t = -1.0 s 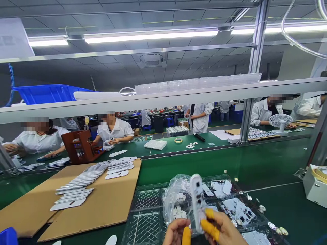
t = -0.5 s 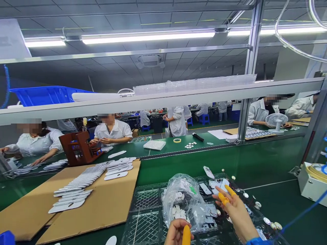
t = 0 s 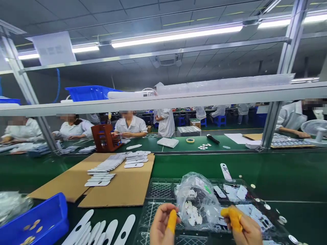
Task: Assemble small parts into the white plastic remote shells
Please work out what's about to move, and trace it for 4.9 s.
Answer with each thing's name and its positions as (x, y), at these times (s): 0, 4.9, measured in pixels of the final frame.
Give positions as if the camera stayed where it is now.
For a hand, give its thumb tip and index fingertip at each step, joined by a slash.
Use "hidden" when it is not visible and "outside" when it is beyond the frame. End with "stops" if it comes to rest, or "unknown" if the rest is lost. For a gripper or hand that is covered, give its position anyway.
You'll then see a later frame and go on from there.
white plastic remote shell: (125, 231) (183, 226)
right hand: (227, 216)/(223, 217) (217, 206)/(217, 200)

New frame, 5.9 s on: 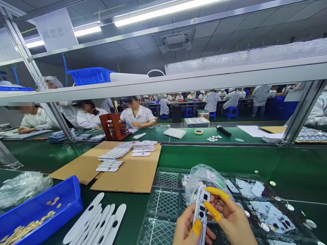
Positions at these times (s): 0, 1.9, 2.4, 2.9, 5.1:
white plastic remote shell: (201, 215) (235, 169) stops
white plastic remote shell: (115, 225) (115, 225) (115, 225) (111, 234) (193, 207)
right hand: (208, 206)/(209, 191) (243, 188)/(246, 179) (207, 206)/(201, 203) (209, 214)/(206, 212) (206, 198)/(201, 197)

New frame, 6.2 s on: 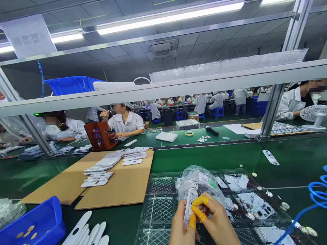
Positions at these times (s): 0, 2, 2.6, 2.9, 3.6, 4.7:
white plastic remote shell: (190, 208) (199, 220) (197, 217) (200, 217) (202, 219) hidden
left hand: (199, 224)/(194, 206) (204, 223)/(202, 214) (204, 226)/(205, 214) (206, 220)/(207, 214) (208, 219)/(209, 218) (194, 208)/(191, 198)

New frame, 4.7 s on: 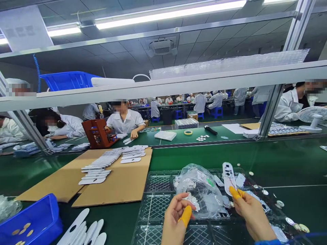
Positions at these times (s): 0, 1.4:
white plastic remote shell: (101, 240) outside
left hand: (191, 206)/(189, 197) outside

